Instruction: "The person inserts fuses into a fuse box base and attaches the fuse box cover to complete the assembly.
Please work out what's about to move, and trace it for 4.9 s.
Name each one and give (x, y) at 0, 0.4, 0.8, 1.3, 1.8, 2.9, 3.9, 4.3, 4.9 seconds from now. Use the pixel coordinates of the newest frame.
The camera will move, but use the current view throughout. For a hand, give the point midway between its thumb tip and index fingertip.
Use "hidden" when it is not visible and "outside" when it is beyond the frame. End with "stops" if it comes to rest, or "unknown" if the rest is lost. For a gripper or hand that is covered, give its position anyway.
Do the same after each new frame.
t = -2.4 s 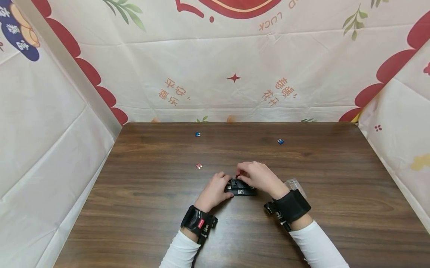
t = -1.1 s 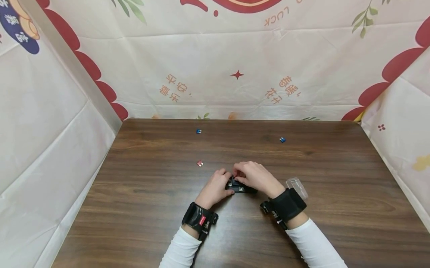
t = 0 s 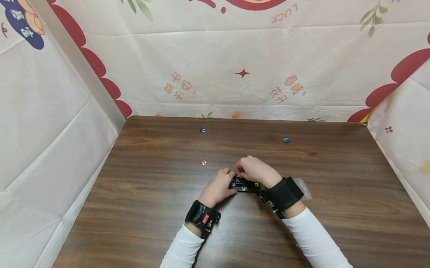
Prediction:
blue blade fuse: (286, 140) (286, 140) (286, 140) (286, 140) (286, 140) hidden (287, 140) (285, 141) (272, 147)
right hand: (246, 176) (248, 175) (247, 175) (247, 176) (247, 176) (277, 154) (292, 141) (292, 141) (278, 149)

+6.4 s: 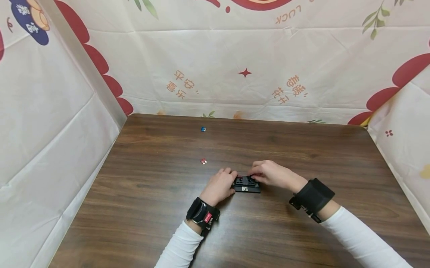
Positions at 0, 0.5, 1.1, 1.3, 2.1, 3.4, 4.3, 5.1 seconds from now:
left hand: (242, 185) (242, 185) (242, 185) (242, 185) (242, 185) (243, 185) (230, 185) (229, 187)
right hand: (256, 177) (256, 178) (258, 178) (257, 178) (256, 177) (258, 175) (240, 157) (227, 138)

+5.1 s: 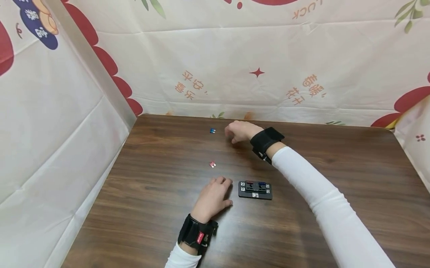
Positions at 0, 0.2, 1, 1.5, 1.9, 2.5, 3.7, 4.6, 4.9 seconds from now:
blue blade fuse: (212, 130) (212, 130) hidden hidden hidden hidden (252, 185) stops
left hand: (239, 193) (239, 194) (239, 202) (239, 201) (243, 196) (246, 189) (254, 189) stops
right hand: (237, 140) (232, 138) (218, 133) (220, 134) (226, 133) (242, 144) (259, 186) stops

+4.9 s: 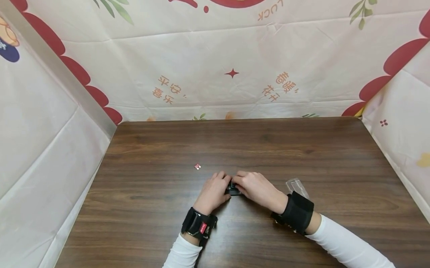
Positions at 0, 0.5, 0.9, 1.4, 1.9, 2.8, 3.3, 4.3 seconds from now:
black fuse box base: (236, 190) (236, 189) (235, 190) (233, 189) (232, 185) (246, 190) stops
left hand: (238, 188) (238, 189) (237, 189) (237, 189) (237, 188) (222, 193) (214, 199) (218, 209)
right hand: (242, 186) (242, 186) (241, 186) (242, 186) (242, 185) (223, 174) (206, 172) (204, 167)

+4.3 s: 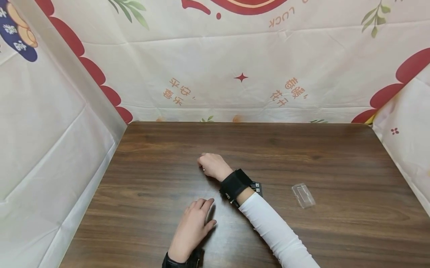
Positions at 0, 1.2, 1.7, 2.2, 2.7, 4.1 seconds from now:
black fuse box base: (256, 188) (256, 188) (256, 188) (256, 188) (256, 188) (240, 197)
red blade fuse: (202, 168) (199, 175) (206, 172) (223, 169) (239, 174) (251, 187)
left hand: (221, 210) (223, 214) (225, 209) (232, 200) (238, 192) (244, 191)
right hand: (210, 168) (206, 175) (213, 174) (229, 171) (246, 177) (257, 191)

